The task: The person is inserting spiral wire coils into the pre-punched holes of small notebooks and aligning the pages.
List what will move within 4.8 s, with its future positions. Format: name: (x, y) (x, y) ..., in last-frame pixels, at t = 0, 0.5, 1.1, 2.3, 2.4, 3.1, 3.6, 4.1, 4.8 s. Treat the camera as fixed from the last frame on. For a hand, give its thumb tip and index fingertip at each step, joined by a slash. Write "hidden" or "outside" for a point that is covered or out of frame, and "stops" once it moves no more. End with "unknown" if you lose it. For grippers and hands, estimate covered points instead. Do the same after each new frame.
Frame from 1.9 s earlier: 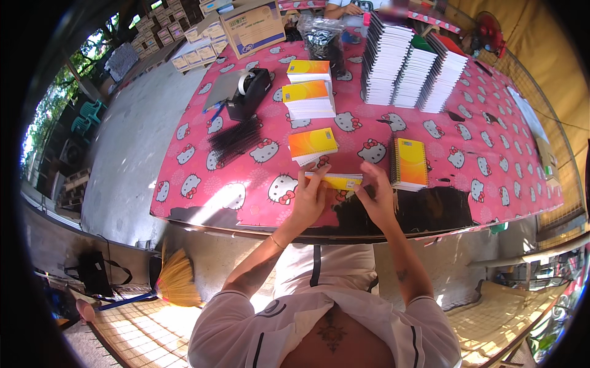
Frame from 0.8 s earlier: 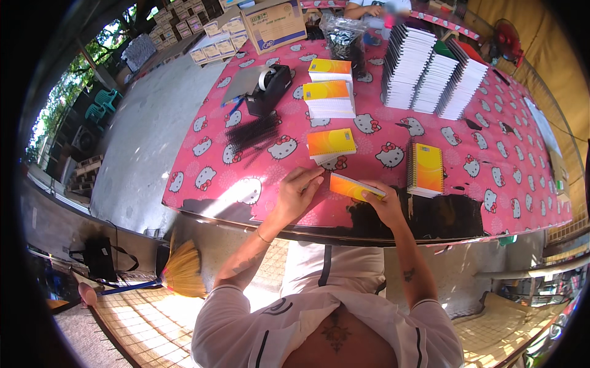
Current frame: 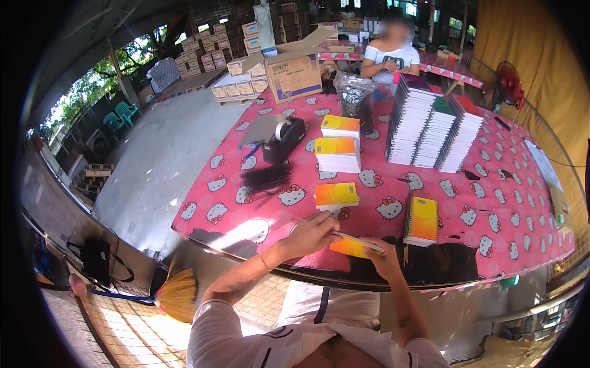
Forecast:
yellow-orange small notebook: (355, 246) (354, 250) (350, 255) (351, 254) (351, 254) (349, 250) (354, 255) (352, 255) (337, 250)
black spiral coil: (332, 231) (336, 231) (343, 239) (348, 245) (348, 244) hidden hidden hidden (334, 241)
left hand: (339, 238)/(342, 221) (336, 237)/(338, 224) (350, 251)/(338, 214) (344, 248)/(341, 242) (345, 249)/(343, 238) (357, 270)/(352, 236) (365, 274)/(358, 238) (354, 258)/(354, 247) (355, 281)/(354, 248)
right hand: (365, 248)/(362, 240) (363, 250)/(362, 242) (354, 254)/(354, 243) (355, 256)/(352, 247) (355, 256)/(352, 246) (351, 256)/(349, 247) (351, 261)/(349, 250) (347, 258)/(348, 255) (348, 257)/(347, 249)

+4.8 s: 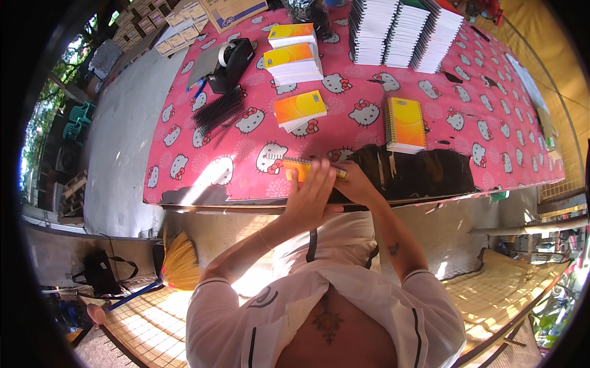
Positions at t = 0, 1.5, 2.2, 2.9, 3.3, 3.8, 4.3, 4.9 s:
yellow-orange small notebook: (312, 171) (404, 101) (405, 121) stops
yellow-orange small notebook: (299, 108) (299, 108) (305, 105) (300, 102) (298, 103) (314, 128) (319, 151) (330, 153)
black spiral coil: (304, 161) hidden (389, 120) stops
left hand: (340, 203)/(329, 165) (386, 115)/(397, 107) (311, 115)/(314, 106) (301, 118)/(306, 103) (299, 112)/(303, 97) (305, 125)/(314, 110) (313, 158)/(310, 134) (251, 123)/(250, 115)
right hand: (325, 176)/(323, 167) (410, 144)/(425, 126) (428, 152)/(439, 137) (327, 115)/(325, 104) (330, 114)/(325, 104) (329, 127)/(332, 100) (330, 150)/(332, 139) (341, 155)/(338, 146)

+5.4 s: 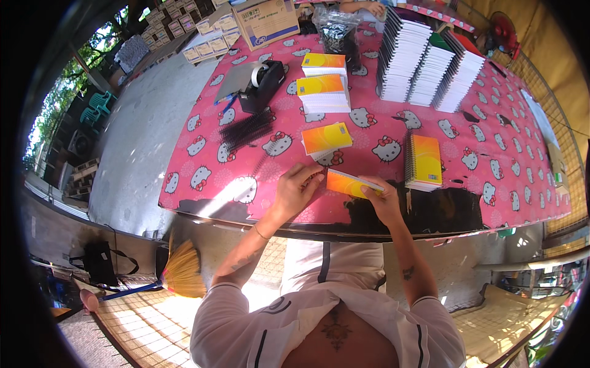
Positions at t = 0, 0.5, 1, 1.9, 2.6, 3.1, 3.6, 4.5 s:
yellow-orange small notebook: (353, 185) (353, 190) (356, 190) (357, 196) (352, 195) (353, 194) (360, 201) (435, 150)
black spiral coil: (320, 171) (325, 174) (332, 172) hidden hidden hidden (368, 193) (416, 154)
left hand: (321, 177)/(320, 168) (326, 184)/(328, 174) (338, 186)/(331, 158) (347, 206)/(339, 166) (355, 216)/(353, 185) (365, 221)/(361, 184) (360, 199)/(364, 190) (432, 130)/(435, 118)
right hand: (363, 188)/(360, 179) (362, 192)/(358, 184) (364, 190)/(362, 180) (352, 199)/(350, 188) (353, 201)/(350, 191) (352, 202)/(350, 191) (377, 200)/(374, 192) (440, 147)/(439, 139)

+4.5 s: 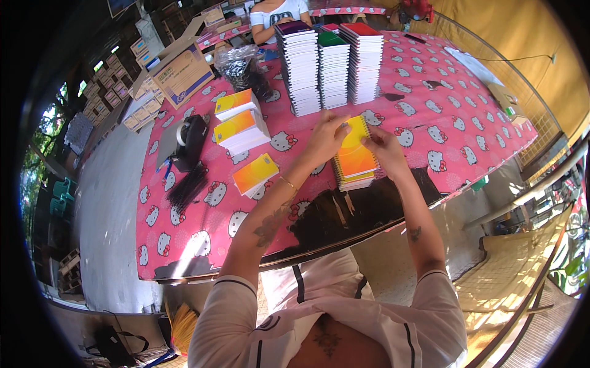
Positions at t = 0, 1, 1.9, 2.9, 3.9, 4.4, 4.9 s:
yellow-orange small notebook: (355, 147) (351, 160) stops
yellow-orange small notebook: (255, 173) (255, 173) (255, 173) (276, 212) (284, 203) (284, 205) (286, 209)
black spiral coil: hidden hidden hidden hidden (229, 198) (245, 207) (255, 204)
left hand: (346, 129)/(347, 116) (347, 142)/(348, 136) (299, 165)/(280, 147) (264, 223)/(260, 204) (231, 204)/(230, 193) (244, 209)/(241, 204) (257, 208)/(255, 200)
right hand: (360, 141)/(358, 134) (360, 184)/(359, 167) (383, 154)/(386, 138) (289, 214)/(289, 182) (291, 204)/(286, 197) stops

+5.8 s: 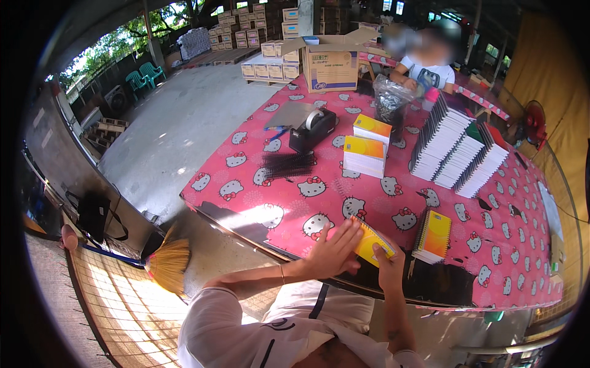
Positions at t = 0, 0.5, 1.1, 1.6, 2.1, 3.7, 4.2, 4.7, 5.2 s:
yellow-orange small notebook: (371, 244) (364, 248) (356, 247) (355, 247) (356, 247) (436, 234) stops
stack of unbound yellow notebooks: (364, 153) (364, 153) (364, 153) (364, 153) (364, 153) (364, 153) (353, 150) stops
black spiral coil: (365, 225) hidden hidden hidden (367, 249) (425, 230) stops
left hand: (359, 256)/(359, 222) (352, 247)/(358, 228) (361, 268)/(363, 234) (365, 272)/(366, 236) (365, 260)/(369, 240) (362, 154)/(355, 138) (346, 145)/(342, 145) (344, 145)/(340, 144) (336, 144)/(335, 144)
right hand: (372, 246)/(373, 236) (365, 251)/(363, 242) (357, 252)/(357, 240) (357, 252)/(356, 242) (354, 253)/(356, 247) (406, 204)/(417, 187) (361, 170)/(373, 163) (359, 175)/(371, 166) (365, 179)/(374, 169)

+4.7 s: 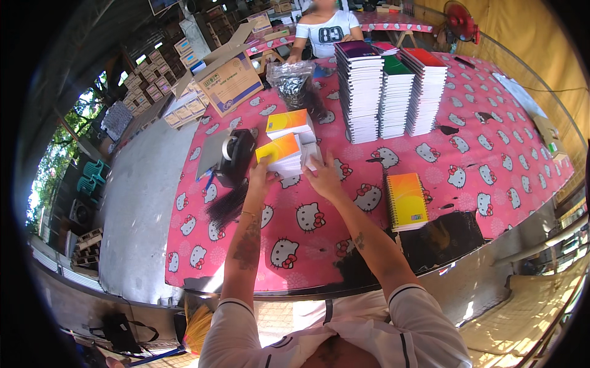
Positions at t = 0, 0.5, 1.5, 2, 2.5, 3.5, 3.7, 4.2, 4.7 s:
stack of unbound yellow notebooks: (279, 154) (275, 157) (309, 209) (305, 218) (311, 217) (308, 211) (305, 202) (304, 187) (304, 186)
left hand: (268, 155)/(267, 155) (260, 160)/(261, 159) (295, 220)/(273, 191) (279, 194)/(271, 179) (292, 202)/(289, 186) (299, 229)/(279, 202) (293, 213)/(278, 192) (302, 197)/(301, 188) (298, 189)/(298, 184)
right hand: (299, 176)/(307, 159) (306, 177)/(310, 162) (322, 214)/(320, 182) (320, 229)/(317, 201) (323, 228)/(322, 200) (322, 221)/(322, 189) (317, 203)/(317, 190) (335, 166)/(337, 166) (330, 193)/(326, 181)

